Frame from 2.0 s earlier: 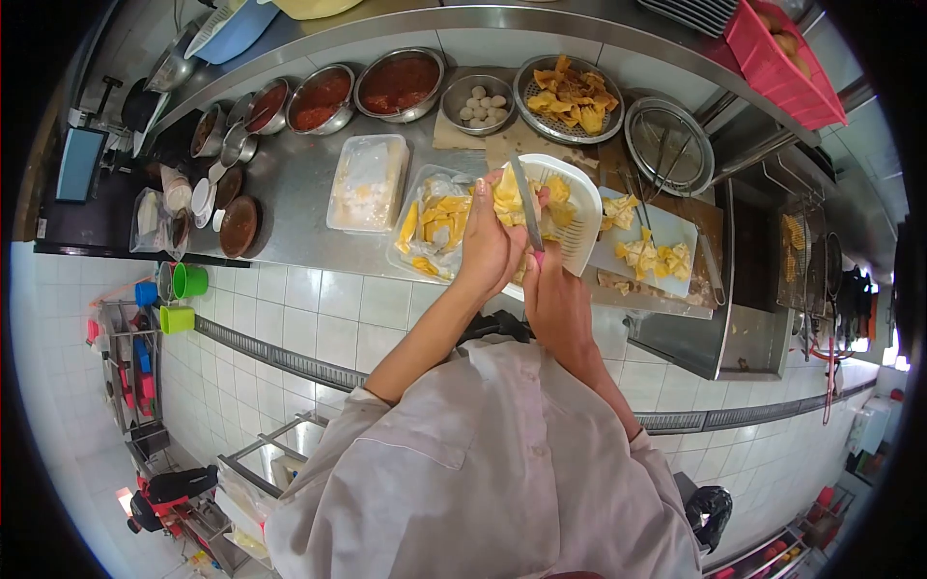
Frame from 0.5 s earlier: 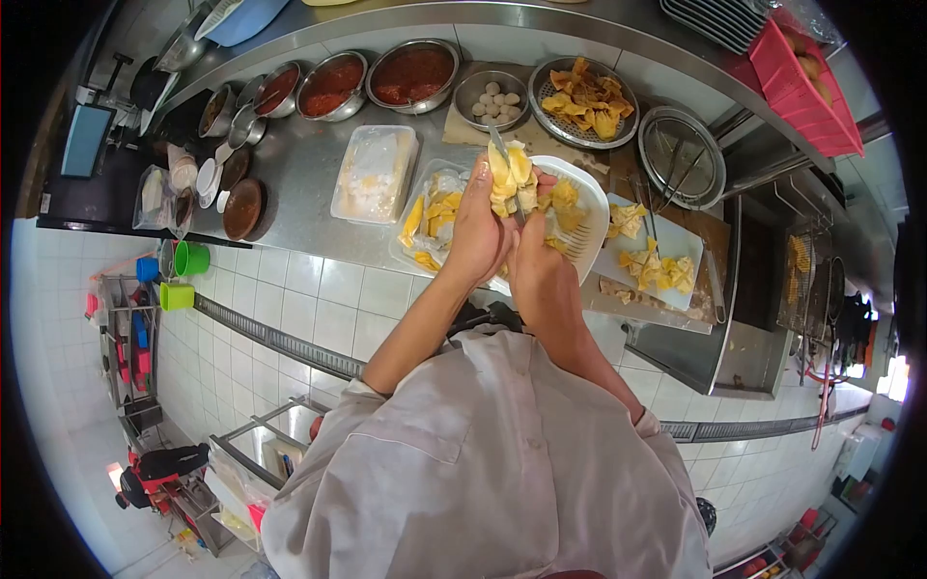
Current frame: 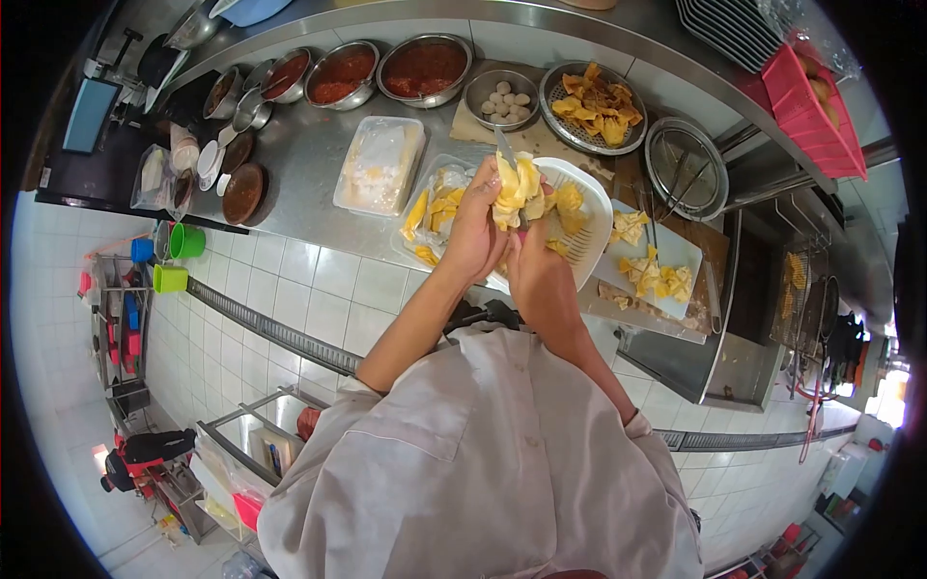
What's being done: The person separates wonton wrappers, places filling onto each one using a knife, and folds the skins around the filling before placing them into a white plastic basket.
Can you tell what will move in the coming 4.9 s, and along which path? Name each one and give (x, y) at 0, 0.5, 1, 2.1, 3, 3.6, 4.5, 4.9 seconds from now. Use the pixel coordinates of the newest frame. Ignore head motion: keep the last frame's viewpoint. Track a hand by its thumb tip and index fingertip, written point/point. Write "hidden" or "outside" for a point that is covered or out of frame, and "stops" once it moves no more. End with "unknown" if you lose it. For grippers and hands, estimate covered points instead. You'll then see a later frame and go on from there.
knife with pink handle: (511, 174) (503, 207) (486, 222) (454, 179) (450, 163) (448, 157) (437, 179) (447, 185)
bunch of yellow wonton wrappers: (516, 188) (493, 187) (474, 194) (331, 213) (327, 213) (363, 199) (355, 204) (346, 205)
long yellow wrapper strip: hidden hidden hidden hidden (423, 196) (389, 194) (383, 199) (381, 209)
left hand: (492, 172)/(525, 164) (493, 184)/(510, 174) (473, 198)/(482, 189) (332, 213)/(340, 202) (329, 215)/(337, 204) (370, 207)/(378, 191) (370, 214)/(366, 192) (356, 219)/(370, 197)
right hand: (509, 239)/(527, 220) (508, 243)/(518, 214) (484, 240)/(495, 230) (453, 212)/(460, 209) (424, 199)/(441, 192) (401, 201)/(422, 193) (389, 212)/(411, 207) (397, 215)/(418, 213)

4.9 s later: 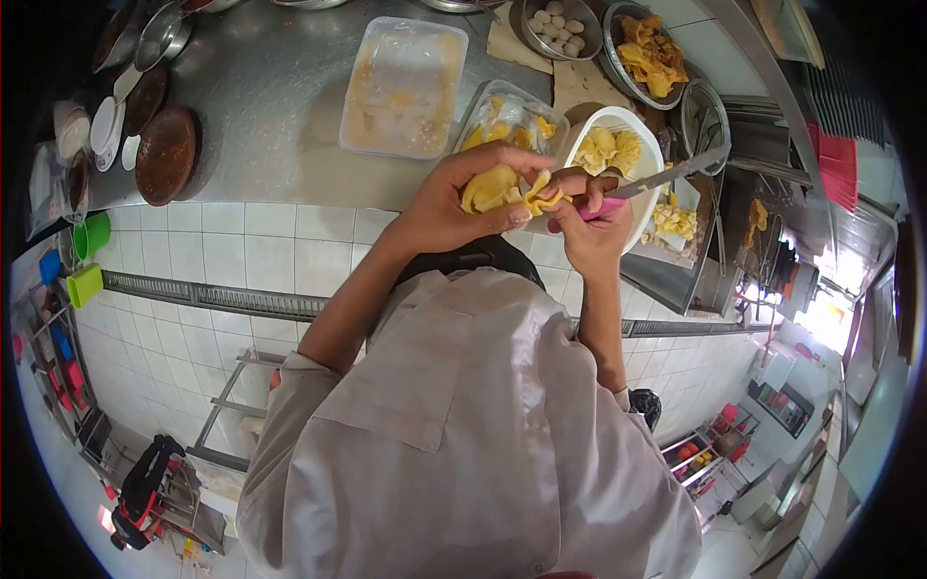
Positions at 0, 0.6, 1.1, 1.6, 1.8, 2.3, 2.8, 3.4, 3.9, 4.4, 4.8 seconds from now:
knife with pink handle: (645, 185) (630, 170) (659, 184) (586, 145) (608, 154) (664, 207) (687, 216) (688, 196) (682, 188) (674, 186) (665, 191)
bunch of yellow wonton wrappers: (492, 188) (484, 191) (381, 166) (431, 180) (506, 189) (562, 201) (631, 228) (618, 208) (629, 185) (630, 189) (623, 175)
long yellow wrapper strip: (542, 194) (539, 193) (518, 161) (484, 183) (544, 192) (623, 228) (656, 232) (666, 198) (640, 180) (637, 184) (624, 168)
left hand: (529, 219)/(545, 182) (510, 202)/(523, 185) (416, 163)/(409, 154) (469, 190)/(463, 186) (531, 192)/(531, 185) (571, 188)/(574, 179) (637, 232)/(632, 201) (625, 198)/(621, 200) (628, 174)/(628, 167) (629, 175)/(641, 176) (614, 160)/(635, 158)
right hand: (546, 196)/(584, 201) (551, 184)/(579, 186) (606, 164)/(619, 175) (556, 180)/(571, 172) (551, 200)/(558, 188) (629, 221)/(636, 222) (646, 234)/(647, 229) (660, 203)/(660, 218) (655, 199)/(647, 200) (652, 200)/(650, 200) (670, 216)/(649, 214)

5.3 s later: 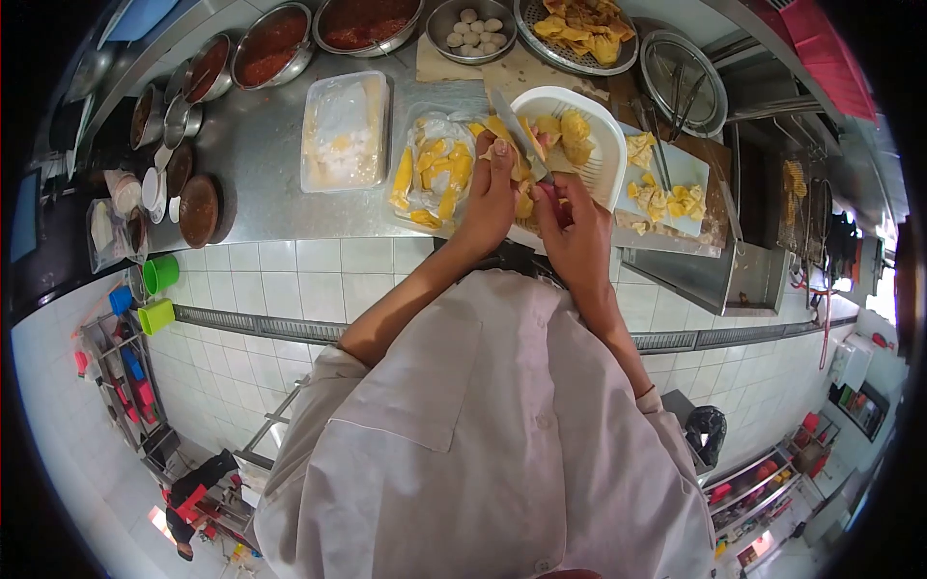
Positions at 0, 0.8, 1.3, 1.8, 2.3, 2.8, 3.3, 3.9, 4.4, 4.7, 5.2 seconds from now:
knife with pink handle: (527, 148) (520, 161) (582, 133) (566, 134) (553, 143) (550, 133) (560, 137) (496, 155) (458, 144) (440, 146) (451, 167)
bunch of yellow wonton wrappers: (507, 148) (505, 141) (548, 191) (550, 211) (541, 203) (497, 148) (489, 157) (449, 171) (429, 217) (420, 220) (413, 222)
left hand: (496, 138)/(523, 128) (486, 136)/(502, 128) (556, 208)/(533, 147) (556, 230)/(556, 162) (549, 223)/(554, 162) (474, 125)/(511, 119) (467, 137)/(517, 144) (445, 163)/(460, 151) (443, 231)/(409, 158) (430, 243)/(409, 167) (414, 248)/(411, 180)
right hand: (539, 193)/(549, 183) (532, 195)/(540, 187) (568, 186)/(580, 177) (564, 190)/(560, 174) (550, 180)/(558, 163) (524, 184)/(541, 167) (523, 187)/(538, 169) (487, 199)/(498, 185) (443, 197)/(455, 179) (432, 202)/(439, 177) (434, 193)/(436, 178)

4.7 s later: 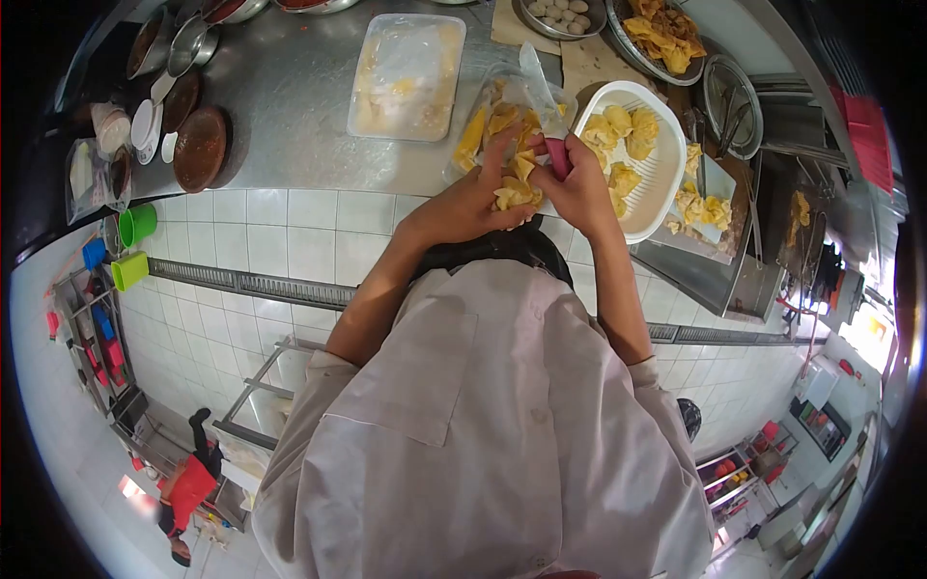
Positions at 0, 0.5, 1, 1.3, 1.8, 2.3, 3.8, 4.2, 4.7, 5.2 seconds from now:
knife with pink handle: (547, 116) (551, 138) (519, 122) (545, 116) (513, 119) (523, 118) (550, 155) (558, 128) (552, 143) (534, 166)
bunch of yellow wonton wrappers: (516, 188) (502, 188) (477, 205) (442, 153) (388, 145) (388, 148) (427, 163) (428, 166) (423, 170) (467, 155)
left hand: (530, 215)/(514, 130) (505, 217)/(506, 143) (488, 209)/(502, 146) (442, 143)/(454, 124) (371, 130)/(386, 122) (376, 136)/(388, 128) (425, 146)/(445, 145) (426, 150)/(447, 149) (425, 156)/(444, 154) (507, 178)/(492, 132)
right hand: (530, 171)/(537, 147) (533, 162)/(532, 147) (504, 175)/(514, 157) (517, 128)/(535, 133) (517, 145)/(539, 132) (530, 147)/(542, 135) (549, 182)/(557, 175) (535, 131)/(552, 137) (531, 167)/(541, 152) (532, 214)/(516, 187)

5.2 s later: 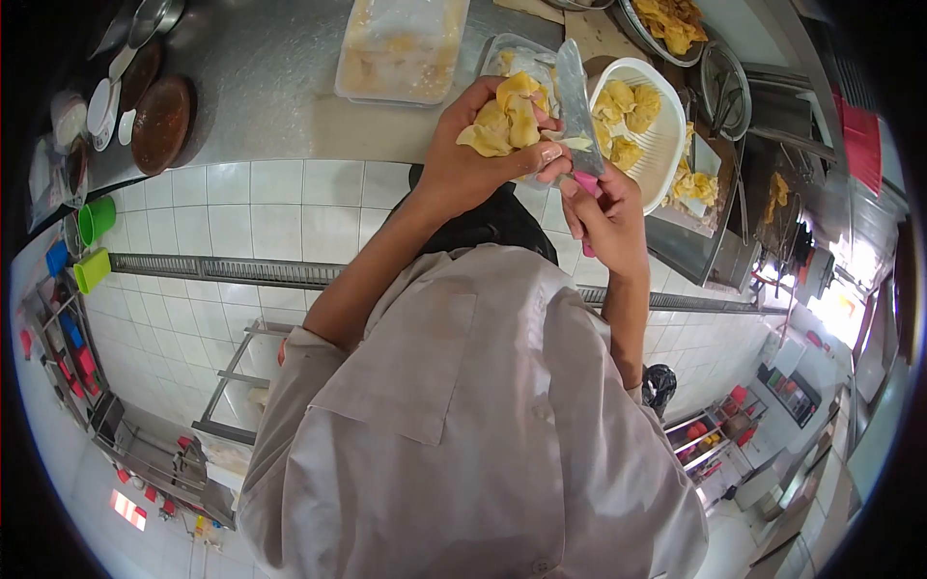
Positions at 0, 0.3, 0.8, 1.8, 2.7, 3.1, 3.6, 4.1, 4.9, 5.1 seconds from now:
knife with pink handle: (578, 138) (577, 138) (679, 154) (673, 153) (644, 146) (646, 145) (640, 168) stops
bunch of yellow wonton wrappers: (503, 119) (509, 122) (593, 143) (633, 160) (621, 182) (487, 135) (389, 109) (344, 97) (364, 68) (369, 79)
white plastic basket: (632, 133) (632, 133) (632, 133) (648, 144) (641, 143) (632, 134) stops
left hand: (549, 147)/(531, 96) (545, 152)/(525, 100) (615, 175)/(601, 131) (647, 191)/(642, 166) (630, 186)/(620, 163) (509, 131)/(501, 116) (421, 108)/(415, 96) (377, 94)/(372, 88) (398, 73)/(392, 65) (404, 84)/(397, 77)
right hand: (565, 187)/(549, 157) (568, 179)/(555, 165) (665, 177)/(662, 158) (684, 179)/(680, 165) (656, 164)/(663, 147) (651, 170)/(661, 150) (554, 112)/(548, 97) (537, 90)/(543, 76) (559, 103)/(560, 93) (559, 108)/(559, 94)

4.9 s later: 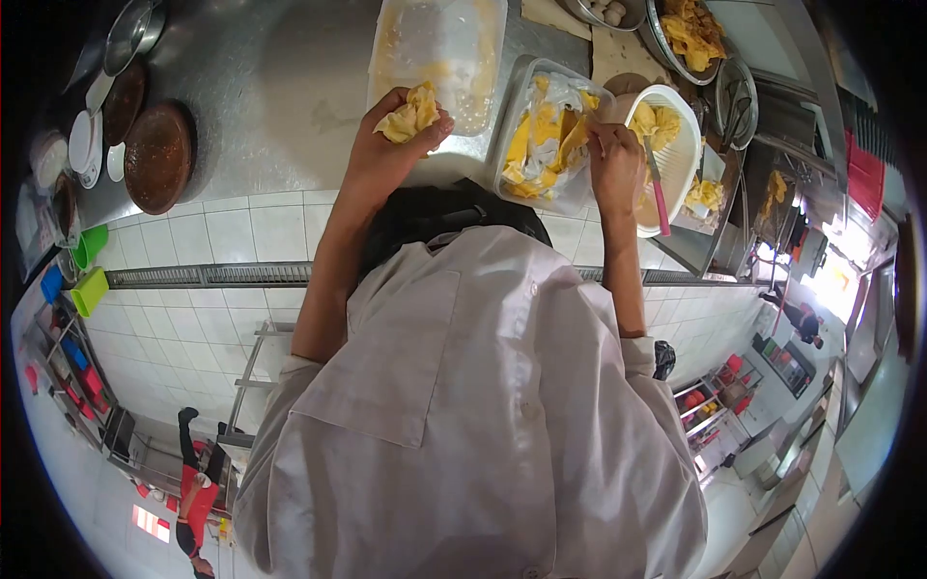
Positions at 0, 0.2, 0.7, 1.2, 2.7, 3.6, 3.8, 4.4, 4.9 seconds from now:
knife with pink handle: (656, 182) (656, 182) (656, 182) (656, 182) (656, 182) (655, 173) (655, 171) (684, 155) (692, 137)
bunch of yellow wonton wrappers: (408, 113) (415, 125) (522, 135) (565, 134) (656, 165) (646, 154) (626, 153) (656, 166) (675, 176)
short yellow wrapper strip: (575, 138) (573, 142) (569, 153) (600, 162) (719, 214) (674, 174) (636, 171) (664, 185) (680, 196)
left hand: (449, 123)/(439, 109) (455, 134)/(445, 122) (548, 161)/(531, 132) (590, 154)/(580, 135) (647, 162)/(658, 140) (658, 166)/(649, 140) (640, 157)/(631, 139) (662, 168)/(659, 143) (688, 195)/(680, 158)
right hand: (592, 137)/(594, 126) (592, 142)/(592, 127) (588, 161)/(588, 152) (626, 186)/(627, 175) (740, 209)/(734, 195) (717, 165)/(716, 147) (680, 186)/(682, 176) (693, 202)/(685, 205) (691, 188)/(699, 191)

